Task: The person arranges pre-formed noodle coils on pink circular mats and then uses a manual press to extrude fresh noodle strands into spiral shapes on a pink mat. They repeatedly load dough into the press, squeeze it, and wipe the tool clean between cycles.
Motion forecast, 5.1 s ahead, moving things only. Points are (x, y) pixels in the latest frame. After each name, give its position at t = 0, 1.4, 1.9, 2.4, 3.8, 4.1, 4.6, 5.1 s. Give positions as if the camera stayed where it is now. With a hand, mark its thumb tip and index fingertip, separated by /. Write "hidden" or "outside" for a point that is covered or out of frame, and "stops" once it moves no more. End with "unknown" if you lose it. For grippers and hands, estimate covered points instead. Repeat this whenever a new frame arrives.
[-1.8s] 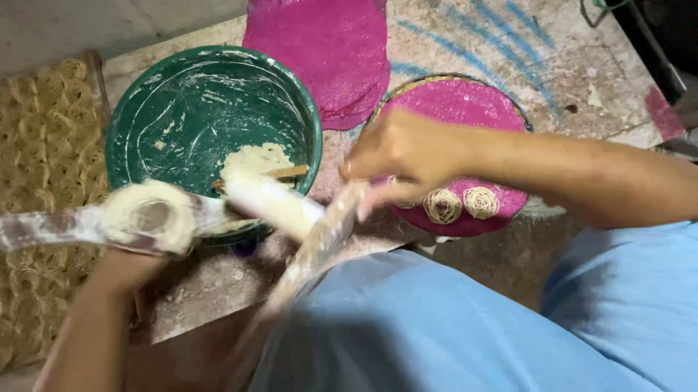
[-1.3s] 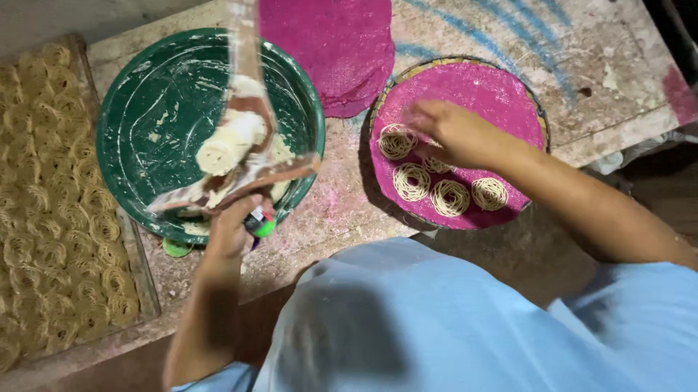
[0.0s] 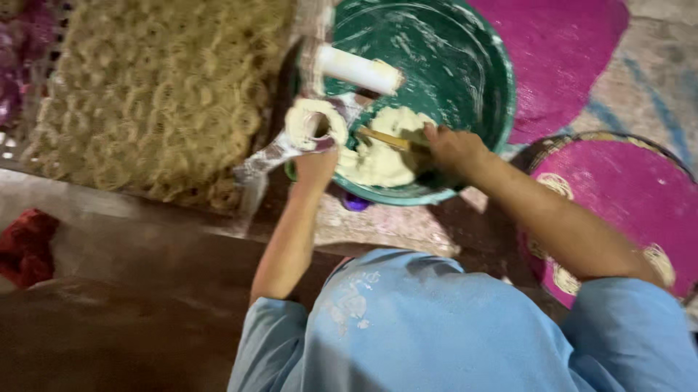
wooden noodle press: (318, 109) (377, 116) (351, 73) (371, 47) (352, 85) (345, 53) (327, 29) (546, 199)
flat wooden spatula: (393, 140) (427, 125) (418, 87) (418, 109) (396, 111) (386, 117) (386, 117) (372, 144)
left hand: (334, 118)/(321, 103) (373, 147)/(383, 102) (367, 95)/(357, 49) (386, 81)/(348, 7) (360, 110)/(353, 70) (352, 78)/(347, 25) (338, 50)/(324, 19) (470, 233)/(494, 202)
right hand: (427, 147)/(423, 132) (448, 137)/(442, 130) (441, 125)/(433, 92) (423, 131)/(427, 104) (430, 125)/(422, 113) (393, 141)/(386, 102) (409, 153)/(401, 127) outside/(630, 124)

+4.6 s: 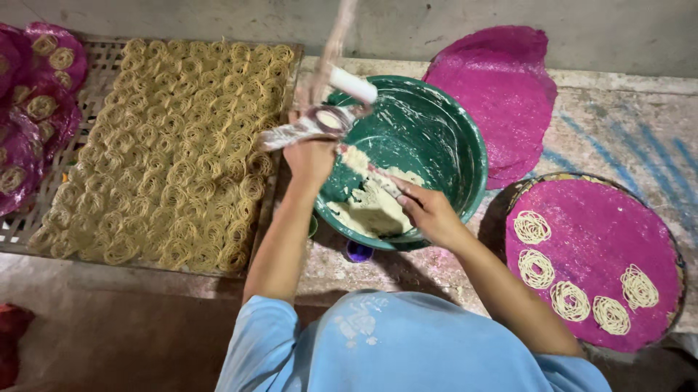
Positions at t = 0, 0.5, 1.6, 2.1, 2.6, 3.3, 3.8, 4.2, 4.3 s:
wooden noodle press: (325, 109) (523, 223) (683, 276) (654, 257) (666, 246) (649, 235) (641, 205) (622, 191) (623, 182)
flat wooden spatula: (376, 174) (366, 199) stops
left hand: (335, 124)/(323, 102) (466, 264)/(481, 234) (616, 200)/(652, 183) (581, 180)/(598, 179) (596, 172)/(614, 173) (552, 253)/(574, 218) (578, 126)/(598, 134) (555, 125)/(568, 134) (563, 118)/(574, 126)
right hand: (401, 201)/(392, 180) (627, 188)/(566, 156) outside/(680, 338) outside/(680, 328) outside/(695, 320) (693, 270)/(666, 285) (685, 225)/(656, 267) (657, 211)/(647, 249) (661, 202)/(651, 236)

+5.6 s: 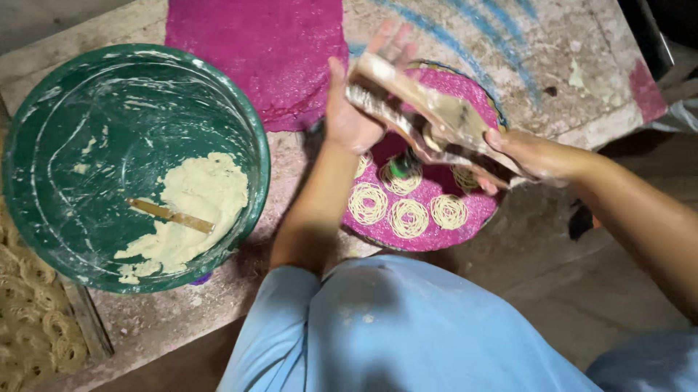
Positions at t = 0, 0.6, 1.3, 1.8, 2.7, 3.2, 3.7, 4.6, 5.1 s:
wooden noodle press: (442, 125) (475, 115) (476, 97) (513, 86) (504, 83) (518, 76) (540, 51) (179, 314) (61, 217)
left hand: (327, 66)/(383, 45) (389, 50)/(408, 68) (394, 41)/(432, 50) (420, 84)/(422, 70) (420, 20)/(443, 39) (436, 24)/(470, 32) (456, 93)/(446, 68) (145, 243)/(160, 224) (91, 265)/(122, 248)
right hand: (491, 135)/(484, 179) (514, 129)/(524, 162) (518, 117)/(522, 141) (551, 110)/(538, 144) (550, 99)/(541, 112) (570, 93)/(561, 109) (577, 78)/(568, 104) (212, 331)/(222, 311) (90, 147)/(43, 146)

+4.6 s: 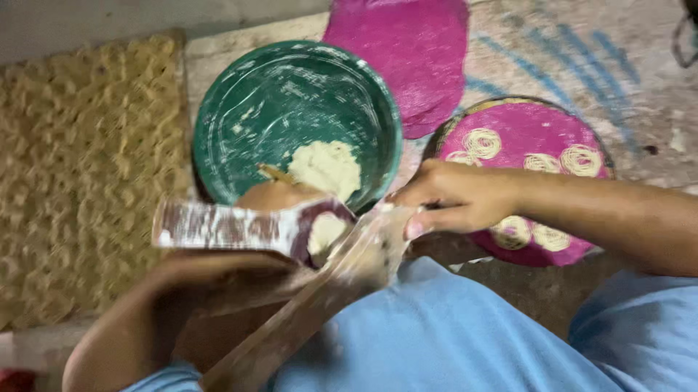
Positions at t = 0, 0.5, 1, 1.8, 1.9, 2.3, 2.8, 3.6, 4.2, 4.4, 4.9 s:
wooden noodle press: (327, 245) (269, 142) (222, 154) (228, 159) (222, 157) (213, 156) (222, 157) (276, 147) (225, 119) (240, 115) (224, 138)
flat wooden spatula: (278, 174) hidden hidden (282, 201) (282, 193) (302, 173) (306, 203) (301, 181) (297, 163) (303, 143) (322, 176)
left hand: (292, 190)/(300, 181) (260, 192)/(281, 186) (243, 163)/(212, 136) (251, 170)/(236, 161) (245, 171)/(233, 163) (239, 166)/(217, 153) (244, 164)/(231, 157) (291, 166)/(288, 129) (245, 140)/(204, 99) (256, 137)/(214, 97) (229, 138)/(213, 117)
right hand: (412, 234)/(401, 231) (331, 88)/(312, 77) (290, 154)/(273, 145) (295, 209)/(289, 202) (302, 194)/(294, 190) (325, 172)/(324, 169) (315, 203)/(305, 197) (288, 166)/(285, 155) (313, 175)/(302, 157) (300, 159)/(294, 139) (329, 179)/(337, 177)

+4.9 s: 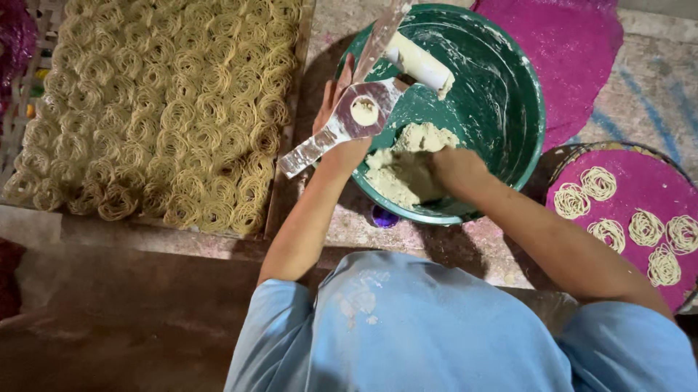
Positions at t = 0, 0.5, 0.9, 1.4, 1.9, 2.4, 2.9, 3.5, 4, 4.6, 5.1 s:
wooden noodle press: (369, 96) (372, 88) (415, 139) (415, 125) (395, 82) (368, 49) (621, 220) (659, 288) outside outside (657, 266)
flat wooden spatula: (412, 161) (443, 154) (434, 152) (423, 149) (413, 146) (419, 141) (403, 149) stops
round woven tray lined with pink mat: (630, 226) (630, 226) (630, 226) (630, 226) (630, 226) (630, 226) (630, 226) (630, 226) (577, 223) (573, 208) (614, 229)
left hand: (374, 98)/(368, 70) (378, 108)/(362, 63) (419, 174)/(431, 139) (411, 153)/(420, 113) (396, 107)/(399, 78) (373, 94)/(371, 79) (528, 241)/(536, 204) (602, 306)/(591, 289) (593, 142)/(594, 133) (511, 199)/(508, 175) (601, 178)/(620, 174)
right hand: (432, 170)/(438, 170) (475, 168)/(460, 157) (457, 165)/(445, 145) (450, 165)/(448, 150) (441, 174)/(434, 143) (455, 178)/(446, 148) outside outside outside outside/(689, 275) outside/(625, 309)

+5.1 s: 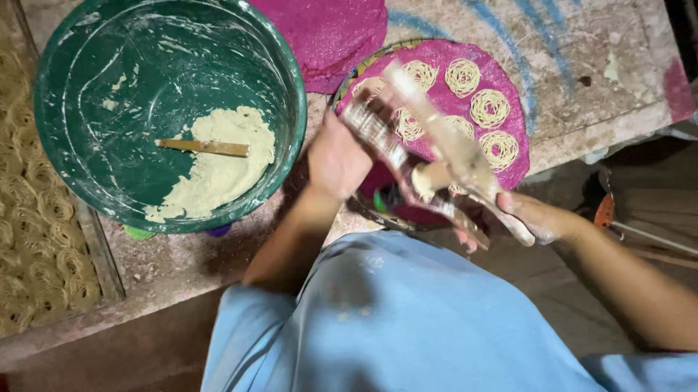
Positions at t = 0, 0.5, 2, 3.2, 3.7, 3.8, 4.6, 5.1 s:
wooden noodle press: (442, 166) (432, 131) (450, 104) (387, 103) (396, 79) (394, 75) (607, 86) (647, 158)
left hand: (329, 107)/(373, 85) (340, 65)/(357, 65) (359, 165)/(363, 130) (287, 57)/(307, 61) (330, 63)/(368, 86) (331, 70)/(365, 89) (350, 177)/(349, 153) (328, 35)/(319, 16)
right hand: (508, 196)/(458, 211) (478, 152)/(480, 187) (497, 133)/(480, 157) (428, 104)/(443, 141) (439, 90)/(444, 116) (437, 89)/(444, 114) (609, 143)/(567, 137) (634, 208)/(594, 180)

